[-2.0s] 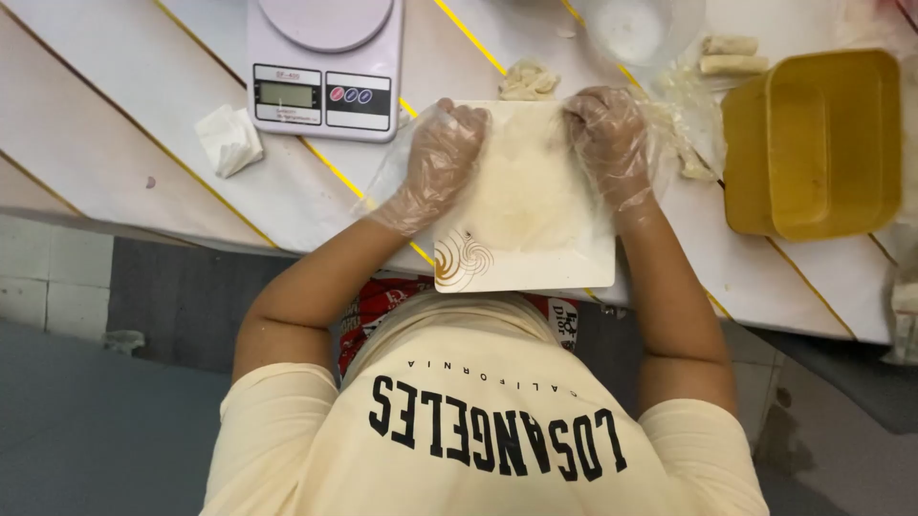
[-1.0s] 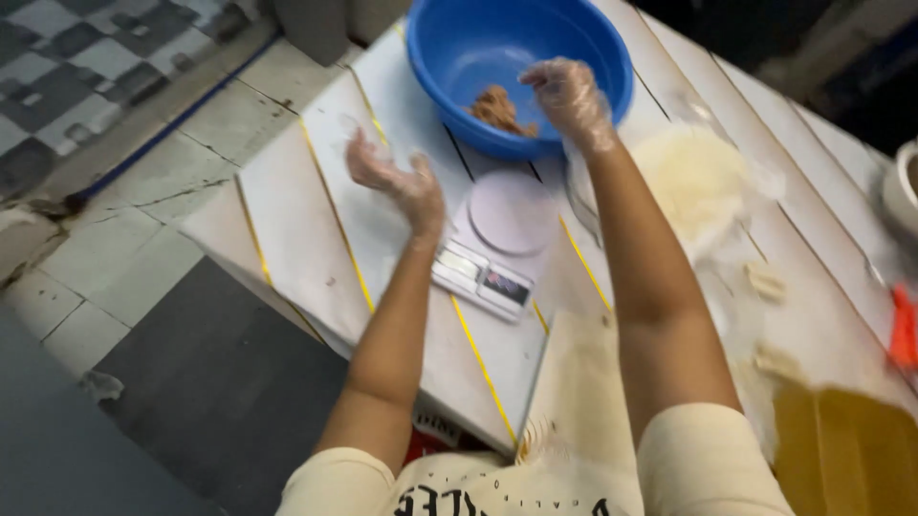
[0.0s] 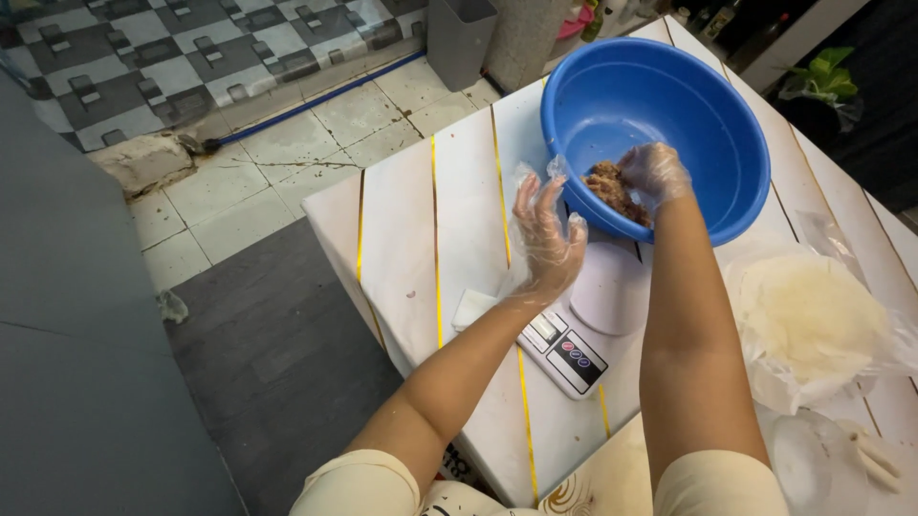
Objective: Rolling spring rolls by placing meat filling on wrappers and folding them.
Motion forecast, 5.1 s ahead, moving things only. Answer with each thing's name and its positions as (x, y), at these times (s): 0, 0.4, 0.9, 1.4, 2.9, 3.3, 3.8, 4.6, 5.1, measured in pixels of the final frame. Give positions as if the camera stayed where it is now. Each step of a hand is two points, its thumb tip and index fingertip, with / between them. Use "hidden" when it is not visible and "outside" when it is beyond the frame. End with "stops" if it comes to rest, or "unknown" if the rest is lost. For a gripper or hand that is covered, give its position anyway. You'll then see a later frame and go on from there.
small portion of meat filling: hidden hidden hidden hidden hidden (619, 160) (628, 163) (640, 162) (688, 157)
right hand: (622, 158)/(626, 167) (618, 169)/(621, 170) (640, 151)/(623, 148) (628, 151)/(636, 147) (628, 193)/(616, 174) (618, 162)/(627, 165) (625, 161)/(624, 164) (635, 160)/(637, 162) (686, 165)/(690, 150)

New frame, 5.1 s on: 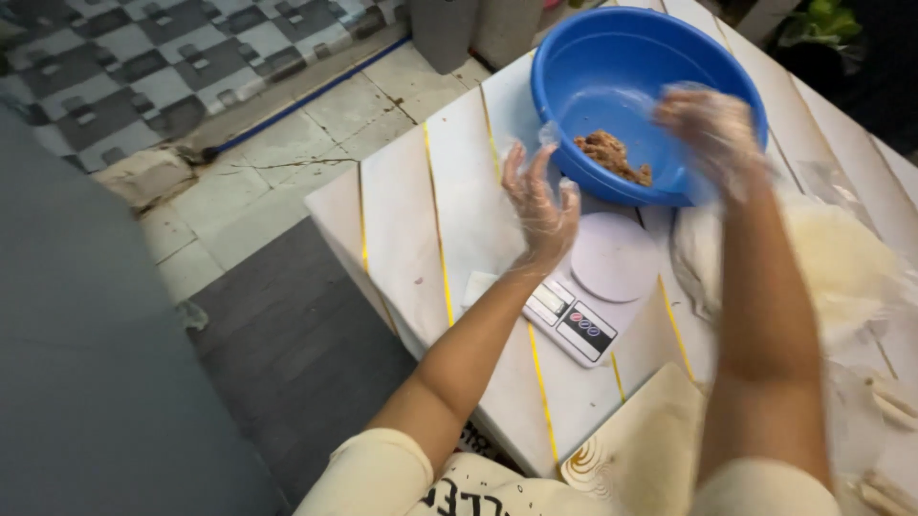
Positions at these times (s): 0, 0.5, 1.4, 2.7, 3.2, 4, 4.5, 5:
small portion of meat filling: (666, 109) (825, 424) outside outside outside outside outside outside
square white plate with swirl pattern: (657, 459) (657, 459) (717, 495) (729, 515) (703, 509) stops
right hand: (663, 118)/(666, 102) (845, 428)/(842, 413) outside outside outside outside outside outside

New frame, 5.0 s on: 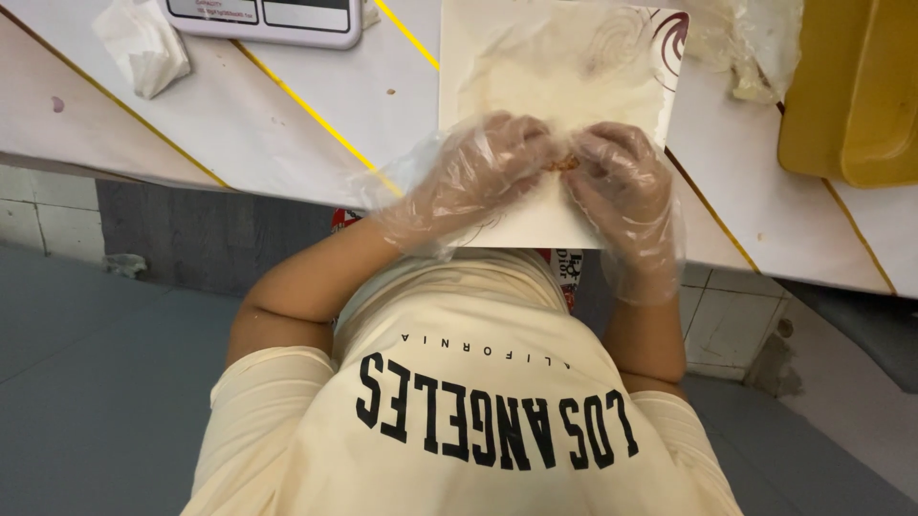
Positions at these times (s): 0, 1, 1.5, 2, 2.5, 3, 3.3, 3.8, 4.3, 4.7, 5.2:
left hand: (537, 170)/(543, 157) (546, 170)/(538, 160) (546, 173)/(536, 165) (557, 166)/(545, 161) (548, 170)/(544, 157) (555, 170)/(551, 159) (541, 169)/(536, 159) (546, 166)/(540, 158) (539, 165)/(531, 160) (554, 160)/(546, 157) (542, 167)/(532, 167)
right hand: (560, 165)/(567, 149) (568, 165)/(576, 146) (551, 168)/(552, 157) (569, 159)/(577, 152) (567, 164)/(570, 157) (567, 161)/(564, 150) (590, 165)/(595, 164) (577, 154)/(574, 172) (578, 157)/(584, 165) (577, 158)/(578, 147) (586, 159)/(591, 158)

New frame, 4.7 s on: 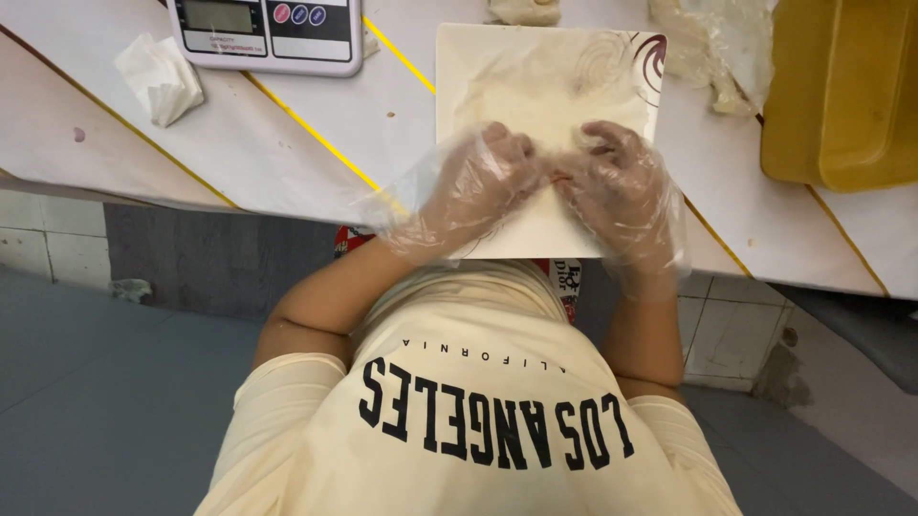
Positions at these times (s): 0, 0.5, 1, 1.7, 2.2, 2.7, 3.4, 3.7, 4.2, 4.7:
thin round spring roll wrapper: (549, 130) (549, 130) (549, 130) (549, 130) (549, 130) (548, 136) (553, 136) (552, 137) (561, 135) (569, 135)
small portion of meat filling: (556, 176) (553, 177) (553, 177) (549, 175) (543, 178) (548, 178) (525, 179) hidden hidden hidden
left hand: (540, 176)/(532, 174) (529, 183)/(520, 183) (534, 182)/(526, 184) (536, 182)/(531, 178) (527, 180)/(522, 178) (448, 124)/(447, 86) (468, 151)/(476, 143) (459, 156)/(464, 147) (475, 157)/(496, 152) (493, 168)/(514, 169)
right hand: (560, 173)/(560, 162) (570, 173)/(574, 172) (555, 179)/(560, 176) (552, 175)/(554, 171) (555, 176)/(557, 170) (472, 188)/(473, 164) (530, 176)/(541, 170) (482, 175)/(508, 147) (542, 156)/(542, 147) (565, 171)/(551, 166)

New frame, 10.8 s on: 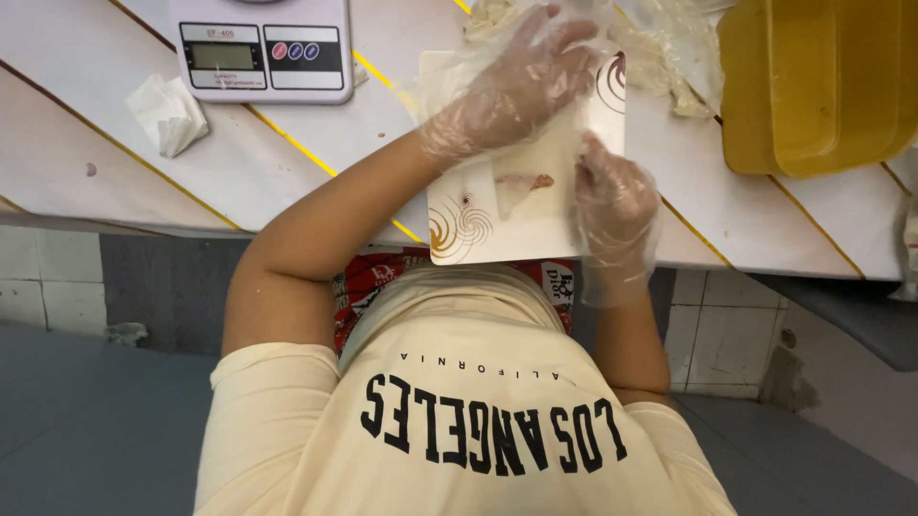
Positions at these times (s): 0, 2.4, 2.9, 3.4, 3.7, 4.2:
thin round spring roll wrapper: (542, 161) (526, 158) (523, 157) (523, 149) (522, 148) (518, 143)
left hand: (564, 65)/(608, 57) (466, 146)/(479, 132) (446, 136)/(452, 138) (477, 192)/(492, 187) (481, 198)/(496, 193) (484, 208)/(498, 204)
right hand: (600, 149)/(593, 136) (604, 54)/(584, 53) (588, 113)/(579, 86) (566, 167)/(529, 146) (578, 169)/(544, 153) (565, 189)/(534, 182)

